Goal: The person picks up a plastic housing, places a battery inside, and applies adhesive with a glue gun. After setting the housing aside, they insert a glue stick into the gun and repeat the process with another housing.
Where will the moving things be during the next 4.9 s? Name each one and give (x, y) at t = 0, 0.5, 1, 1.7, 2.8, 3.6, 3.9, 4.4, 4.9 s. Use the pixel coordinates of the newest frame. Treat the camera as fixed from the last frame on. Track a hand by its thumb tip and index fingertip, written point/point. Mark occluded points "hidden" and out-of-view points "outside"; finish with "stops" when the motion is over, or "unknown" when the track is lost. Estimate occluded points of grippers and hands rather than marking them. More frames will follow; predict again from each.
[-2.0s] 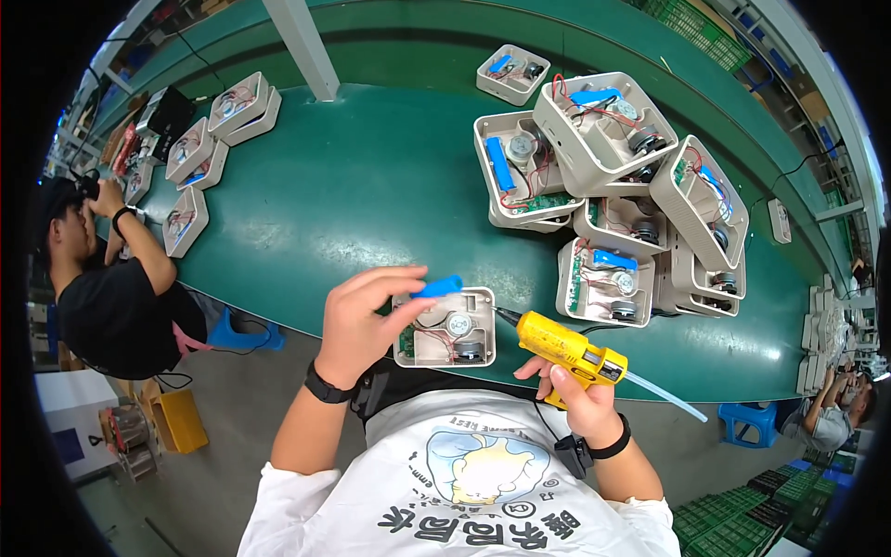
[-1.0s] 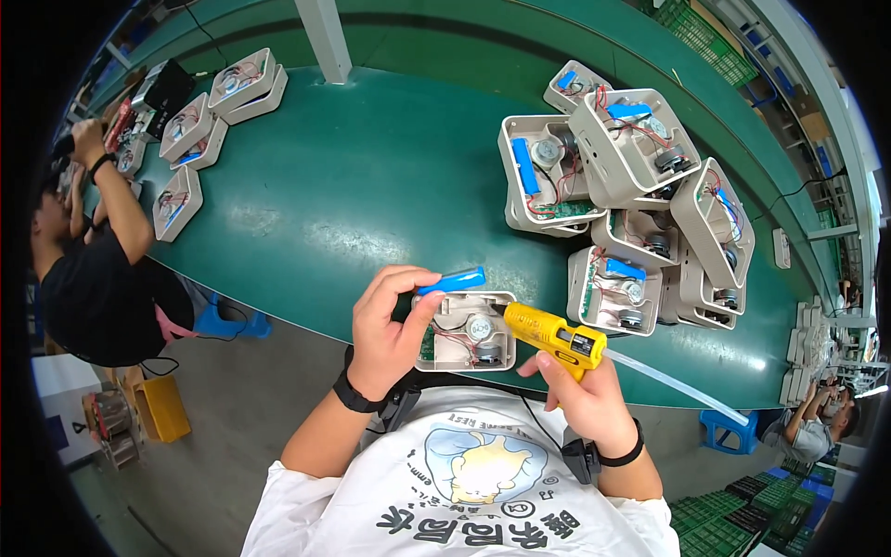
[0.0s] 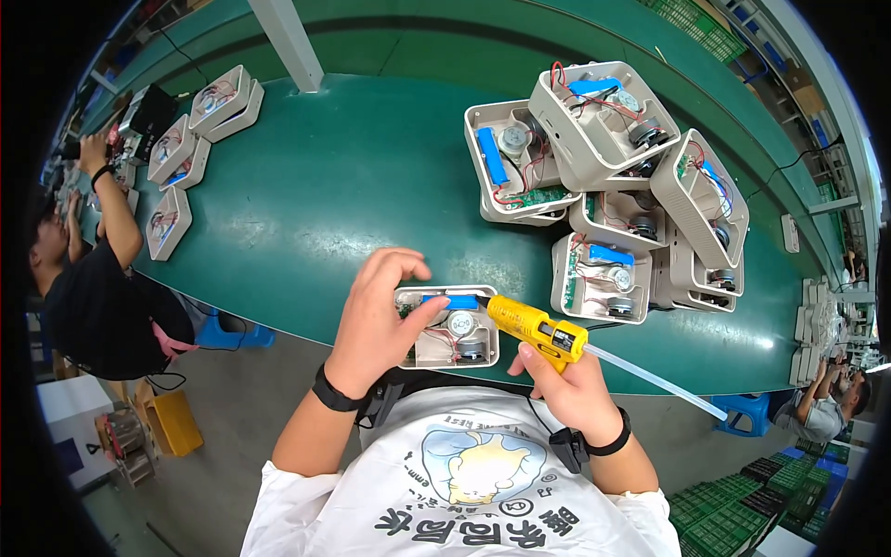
yellow hot glue gun: (535, 329) (542, 333) (539, 339) (488, 337) (564, 336) (564, 327) (562, 330) (565, 339) (570, 333)
beige plastic housing: (448, 327) (447, 331) (448, 328) (443, 328) (506, 27) stops
blue cylindrical battery: (452, 302) (455, 303) (454, 302) (491, 28) stops
beige plastic housing: (168, 223) (168, 223) (168, 223) (168, 223) (168, 223) (200, 233) (273, 233) (425, 329) (435, 336)
blue cylindrical battery: (166, 233) (166, 233) (166, 233) (166, 233) (166, 233) (166, 233) (166, 233) (166, 233) (424, 302)
left hand: (441, 296)/(430, 286) (434, 300)/(438, 288) (428, 300)/(439, 286) (404, 326)/(439, 290) (328, 191)/(324, 154) (214, 252)/(189, 253) (286, 275)/(241, 226) (408, 337)/(393, 310) (403, 311)/(398, 301)
right hand: (521, 352)/(515, 339) (527, 356)/(522, 345) (528, 363)/(524, 359) (480, 361)/(479, 353) (555, 363)/(541, 355) (561, 350)/(542, 345) (565, 358)/(539, 346) (562, 380)/(535, 356) (565, 376)/(540, 354)

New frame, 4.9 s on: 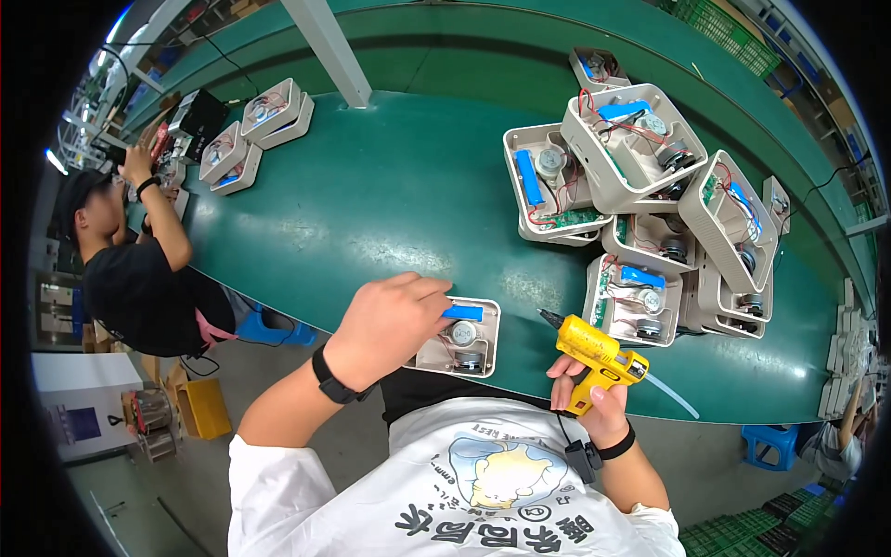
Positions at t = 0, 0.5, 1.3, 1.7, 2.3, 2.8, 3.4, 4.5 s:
yellow hot glue gun: (599, 351) (540, 354) (521, 341) (562, 354) (566, 358) (565, 347) (568, 360) (524, 352)
blue cylindrical battery: (461, 312) (419, 291) (417, 306) (449, 301) (482, 322) (483, 320) (478, 316) (490, 32)
left hand: (441, 319)/(436, 309) (431, 309)/(417, 286) (438, 321)/(415, 299) (449, 319)/(433, 295) (467, 329)/(470, 315) (467, 308)/(464, 299) (463, 318)/(467, 309) (437, 342)/(469, 300)
right hand: (590, 393)/(568, 369) (528, 379)/(513, 364) (511, 364)/(504, 349) (547, 376)/(546, 363) (552, 381)/(548, 374) (550, 368)/(545, 356) (554, 383)/(551, 379) (516, 380)/(513, 376)

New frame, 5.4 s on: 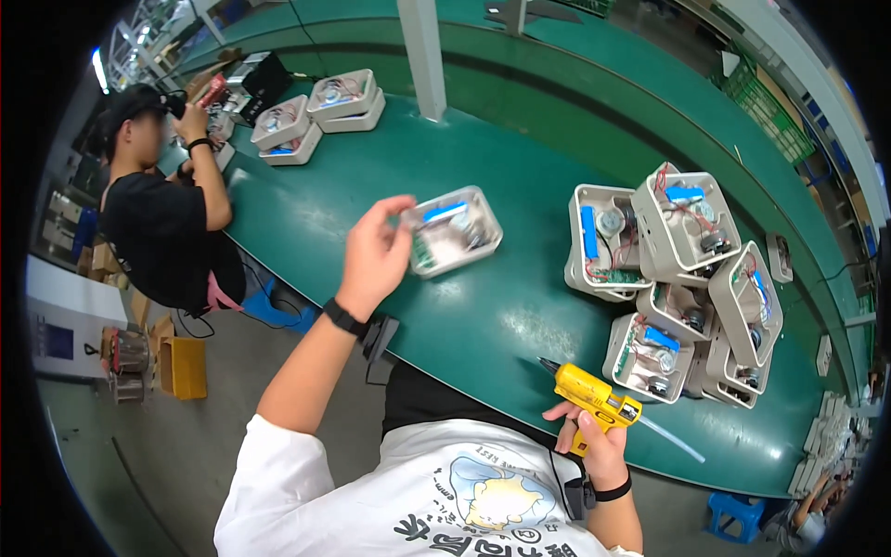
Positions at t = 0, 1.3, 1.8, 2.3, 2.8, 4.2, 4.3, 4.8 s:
yellow hot glue gun: (594, 395) (602, 391) (604, 390) (604, 391) (613, 406) (585, 400) (570, 386) (550, 376)
beige plastic housing: (454, 231) (622, 111) (622, 111) (622, 111) (622, 111) hidden hidden hidden
beige plastic housing: (343, 93) (345, 120) (352, 120) (464, 258) (522, 365) (531, 369) stops
blue cylindrical battery: hidden (333, 116) (333, 116) (333, 116) (333, 116) (483, 336) (475, 335) (479, 321)
beige plastic housing: (352, 116) (350, 149) (360, 136) (399, 186) (457, 263) stops
left hand: (412, 235)/(417, 205) (348, 169)/(323, 133) (374, 145)/(335, 126) (442, 315)/(433, 257) (490, 403)/(504, 346) (499, 345)/(499, 325) (485, 339)/(477, 315) (478, 338)/(472, 313)
right hand: (579, 415)/(568, 409) (589, 412)/(576, 403) (589, 413)/(578, 402) (590, 413)/(577, 405) (595, 428)/(581, 416) (574, 420)/(562, 408) (559, 408)/(547, 402) (539, 398)/(534, 388)

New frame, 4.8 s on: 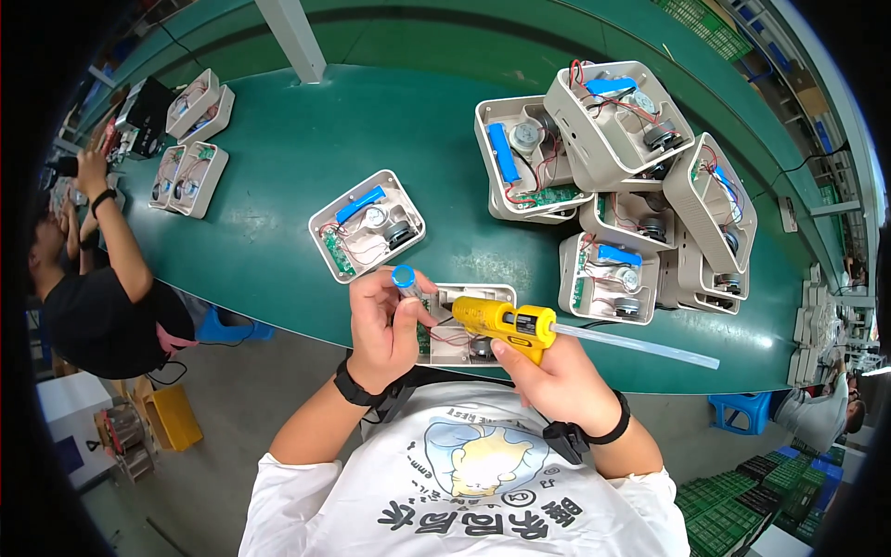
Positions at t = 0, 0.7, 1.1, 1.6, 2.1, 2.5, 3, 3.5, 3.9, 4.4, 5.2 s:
yellow hot glue gun: (501, 322) (549, 341) (558, 347) (548, 329) (558, 339) (552, 336) (557, 345) (559, 349) (509, 337) (506, 335) (521, 336)
blue cylindrical battery: (406, 281) (461, 304) (474, 308) (473, 304) (467, 303) (468, 304) (468, 304) (466, 305) stops
left hand: (409, 301)/(395, 276) (449, 315)/(444, 302) (451, 318)/(449, 303) (450, 301)/(454, 288) (442, 302)/(458, 285) (443, 302)/(462, 286) (442, 300)/(458, 288) (436, 302)/(455, 288) (418, 325)/(454, 289) (414, 327)/(454, 289) (439, 383)/(424, 319)
right hand: (495, 349)/(488, 337) (536, 364)/(536, 366) (542, 369)/(535, 355) (534, 351)/(528, 346) (542, 361)/(537, 346) (538, 358)/(538, 344) (542, 368)/(538, 358) (540, 375)/(539, 366) (500, 366)/(494, 362) (500, 362)/(495, 349) (510, 364)/(513, 355)

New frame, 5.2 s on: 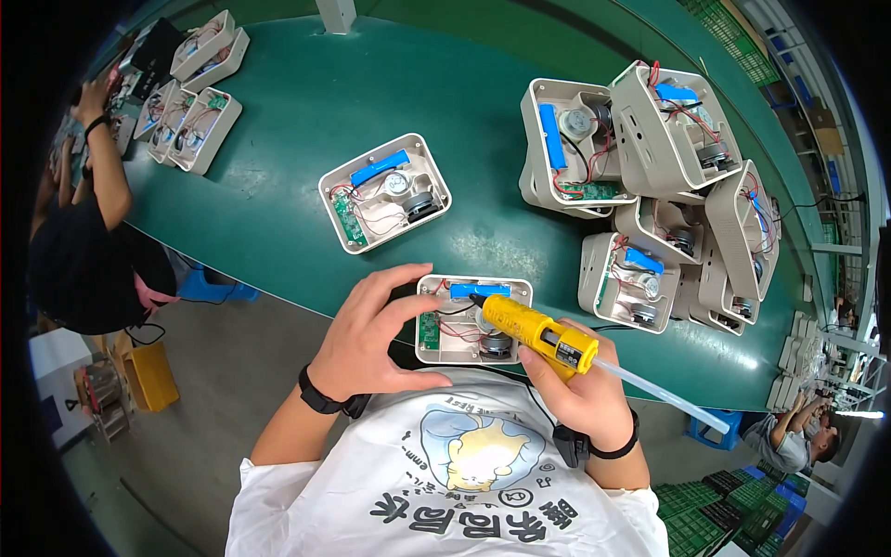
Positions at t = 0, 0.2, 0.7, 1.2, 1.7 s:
yellow hot glue gun: (537, 331) (525, 330) (525, 320) (588, 342) (583, 331)
beige plastic housing: (473, 320) (473, 321) (471, 320) (306, 133) (455, 7)
left hand: (442, 371)/(437, 302) (437, 366)/(438, 312) (437, 362)/(435, 312) (317, 212)/(268, 142) (395, 200)/(374, 97)
right hand: (523, 359)/(526, 349) (513, 355)/(512, 340) (514, 347)/(516, 331) (575, 366)/(558, 354) (572, 354)/(553, 341)

